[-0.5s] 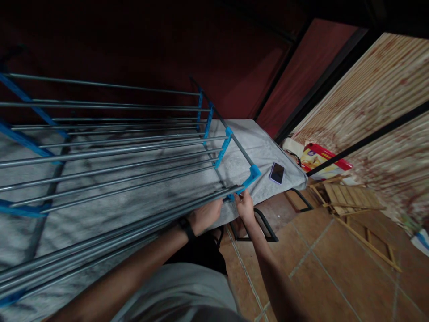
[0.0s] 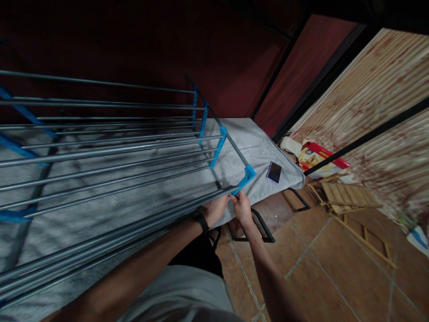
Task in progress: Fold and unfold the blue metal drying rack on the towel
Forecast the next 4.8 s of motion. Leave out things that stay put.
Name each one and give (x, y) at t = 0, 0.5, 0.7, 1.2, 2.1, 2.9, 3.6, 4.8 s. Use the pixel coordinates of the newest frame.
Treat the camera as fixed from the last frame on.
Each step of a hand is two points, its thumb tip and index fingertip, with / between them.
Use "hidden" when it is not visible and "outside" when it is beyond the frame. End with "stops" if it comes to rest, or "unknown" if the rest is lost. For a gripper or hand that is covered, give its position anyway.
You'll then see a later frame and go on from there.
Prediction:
metal rack with blue connectors: (131, 163) (131, 163) (129, 164) (128, 165) (127, 164) (122, 162) (122, 162) (118, 180)
right hand: (232, 196)/(231, 192) (231, 197)/(230, 190) (231, 197)/(230, 189) (231, 197)/(230, 190) (237, 191)/(249, 175) (242, 183)/(247, 171) (243, 182)/(247, 171) (237, 188)/(249, 175)

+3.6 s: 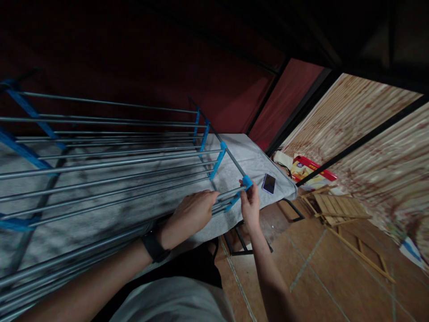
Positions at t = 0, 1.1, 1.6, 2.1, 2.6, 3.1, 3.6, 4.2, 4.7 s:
metal rack with blue connectors: (137, 172) (131, 188) (128, 189) (126, 190) (126, 190) (126, 190) (126, 190) (139, 193) (137, 194)
left hand: (211, 203)/(219, 204) (184, 222)/(188, 218) (185, 221)/(187, 219) (166, 272)/(173, 258) (151, 259)/(165, 243) (141, 261)/(165, 239) (144, 272)/(155, 252) outside outside

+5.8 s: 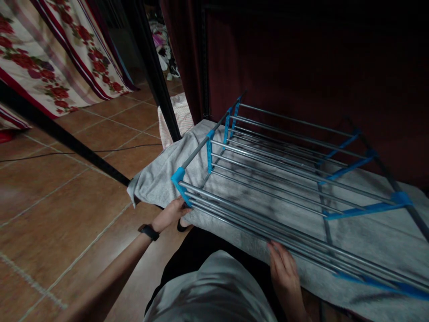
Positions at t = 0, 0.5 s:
left hand: (191, 209)/(189, 209) (174, 160)/(194, 171)
right hand: (273, 263)/(266, 247) (279, 238)/(275, 223)

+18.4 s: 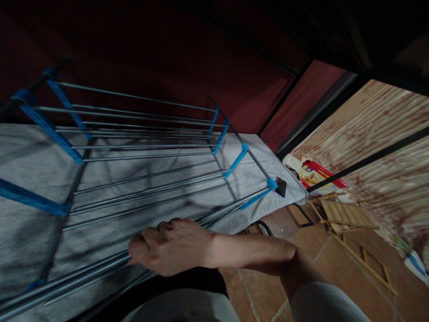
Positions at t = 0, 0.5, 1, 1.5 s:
metal rack with blue connectors: (158, 170) (156, 171) (152, 181) (140, 191)
right hand: (130, 264)/(141, 250) (131, 281)/(141, 258) (145, 257)/(147, 244) (148, 249)/(145, 238)

